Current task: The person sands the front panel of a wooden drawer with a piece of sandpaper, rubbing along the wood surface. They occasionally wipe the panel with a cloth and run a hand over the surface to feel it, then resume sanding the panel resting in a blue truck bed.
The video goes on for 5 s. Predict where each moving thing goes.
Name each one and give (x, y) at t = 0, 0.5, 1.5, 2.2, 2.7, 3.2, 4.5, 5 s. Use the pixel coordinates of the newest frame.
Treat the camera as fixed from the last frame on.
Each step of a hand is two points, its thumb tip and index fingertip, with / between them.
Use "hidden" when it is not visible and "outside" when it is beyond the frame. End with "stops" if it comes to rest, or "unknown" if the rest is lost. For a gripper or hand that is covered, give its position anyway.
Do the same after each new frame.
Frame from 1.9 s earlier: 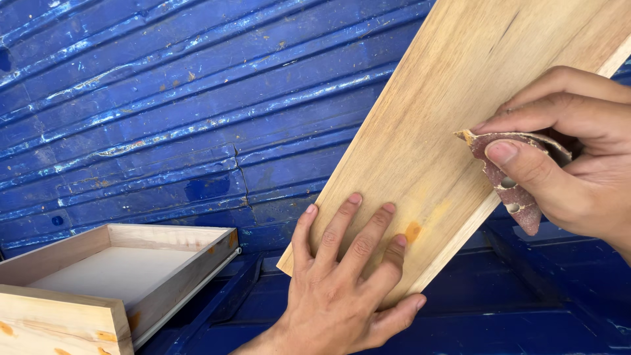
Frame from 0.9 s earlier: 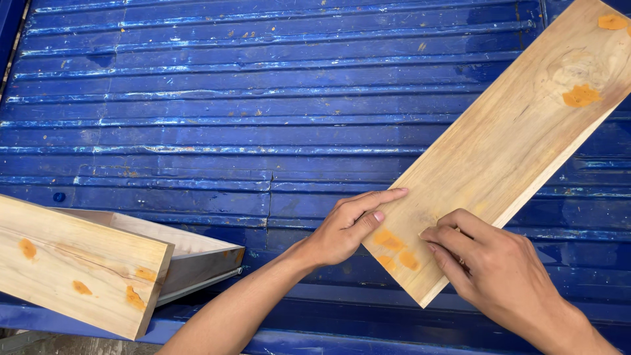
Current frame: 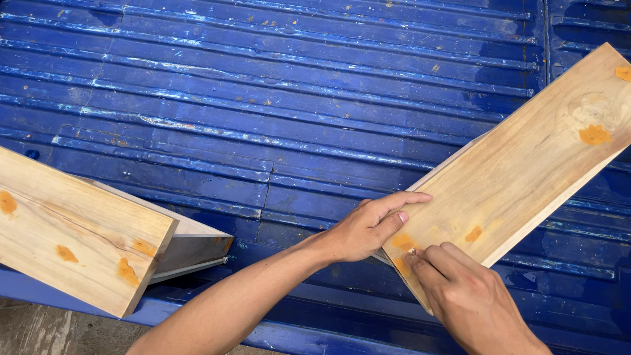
folded reddish-brown sandpaper disc: (413, 253) hidden hidden hidden hidden hidden (505, 218) (505, 230)
left hand: (409, 214)/(430, 198) (408, 215)/(430, 196) (409, 215)/(431, 198) (406, 216)/(429, 198) (407, 216)/(430, 197) (406, 216)/(428, 197) (418, 243)/(433, 194) (415, 240)/(433, 200)
right hand: (427, 271)/(415, 249) (433, 258)/(418, 235) (428, 268)/(423, 256) (425, 266)/(423, 255) (427, 266)/(423, 252) (421, 273)/(414, 260) (481, 204)/(479, 198) (483, 219)/(484, 214)

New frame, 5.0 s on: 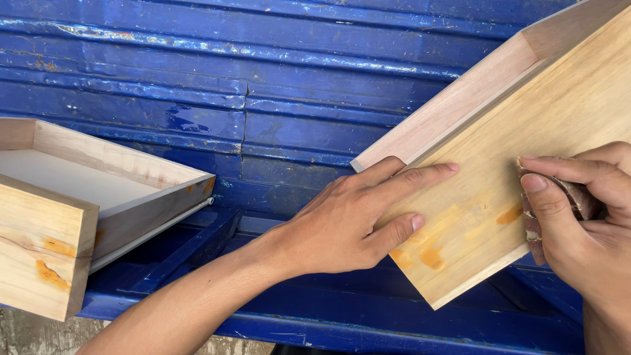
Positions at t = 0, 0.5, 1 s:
left hand: (420, 222)/(455, 162) (424, 230)/(454, 165) (442, 233)/(457, 162)
right hand: (528, 182)/(531, 173) (536, 192)/(533, 179) (529, 191)/(529, 180)

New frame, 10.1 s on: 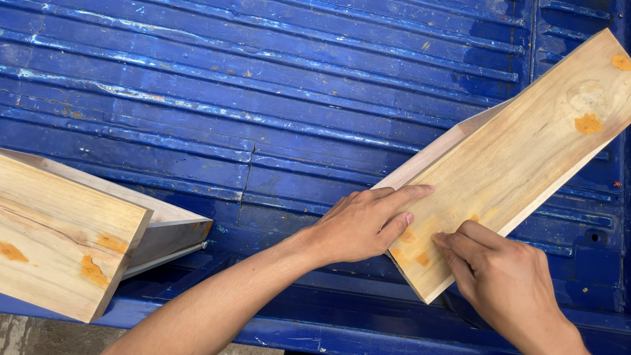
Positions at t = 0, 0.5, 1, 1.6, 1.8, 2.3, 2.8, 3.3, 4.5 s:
right hand: (435, 266)/(428, 246) (431, 262)/(428, 249) (429, 266)/(422, 248) (431, 257)/(431, 245) (426, 261)/(424, 245) (425, 261)/(423, 245) (430, 257)/(429, 244) (426, 252)/(427, 241) (433, 262)/(429, 248)

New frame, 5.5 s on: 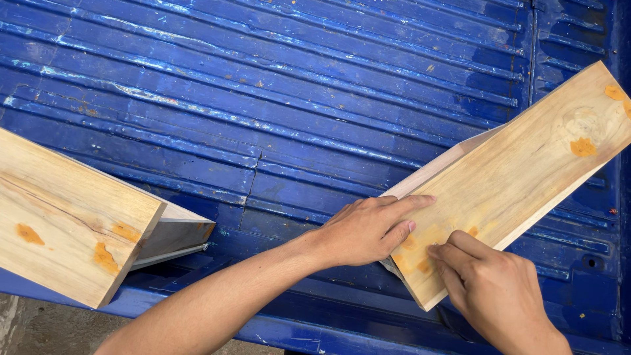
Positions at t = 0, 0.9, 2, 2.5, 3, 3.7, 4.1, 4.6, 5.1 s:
folded reddish-brown sandpaper disc: hidden hidden (462, 286) (499, 236) (505, 244) (488, 237) (486, 232) (485, 231) (421, 264)
left hand: (409, 226)/(432, 195) (409, 227)/(431, 196) (409, 227)/(432, 196) (409, 233)/(433, 205) (411, 273)/(431, 240) (414, 343)/(443, 306) (413, 340)/(439, 301) (417, 290)/(422, 230) (412, 293)/(421, 204)
right hand: (427, 274)/(425, 262) (425, 270)/(421, 255) (436, 270)/(432, 260) (490, 212)/(483, 206) (499, 223)/(494, 216) (481, 210)/(475, 204) (477, 205)/(469, 200) (473, 207)/(464, 203) (435, 274)/(430, 254)

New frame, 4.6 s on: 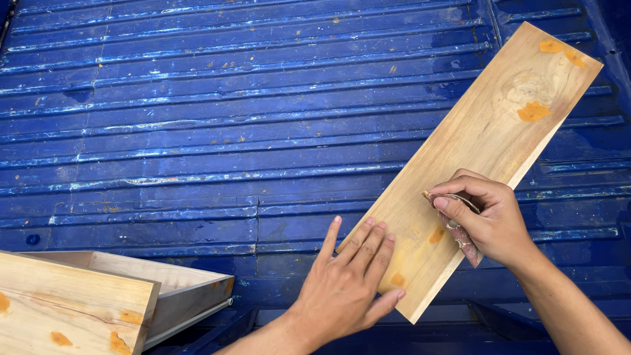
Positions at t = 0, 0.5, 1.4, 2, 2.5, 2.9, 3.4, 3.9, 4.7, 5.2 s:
folded reddish-brown sandpaper disc: (456, 223) (401, 273) (406, 262) (409, 255) (403, 272) (468, 210) (482, 222) (493, 239) (471, 229) (347, 258)
left hand: (405, 300)/(393, 239) (400, 305)/(385, 215) (400, 305)/(386, 216) (399, 306)/(386, 216) (398, 304)/(384, 218) outside/(431, 305) (400, 325)/(396, 294) (376, 283)/(380, 256) (377, 299)/(366, 284) (353, 236)/(340, 213)
right hand: (437, 203)/(430, 201) (417, 280)/(407, 261) (416, 272)/(404, 249) (411, 274)/(407, 259) (420, 268)/(411, 258) (458, 186)/(451, 182) (474, 199)/(466, 195) (486, 216)/(479, 210) (467, 214)/(452, 199) (368, 240)/(359, 206)

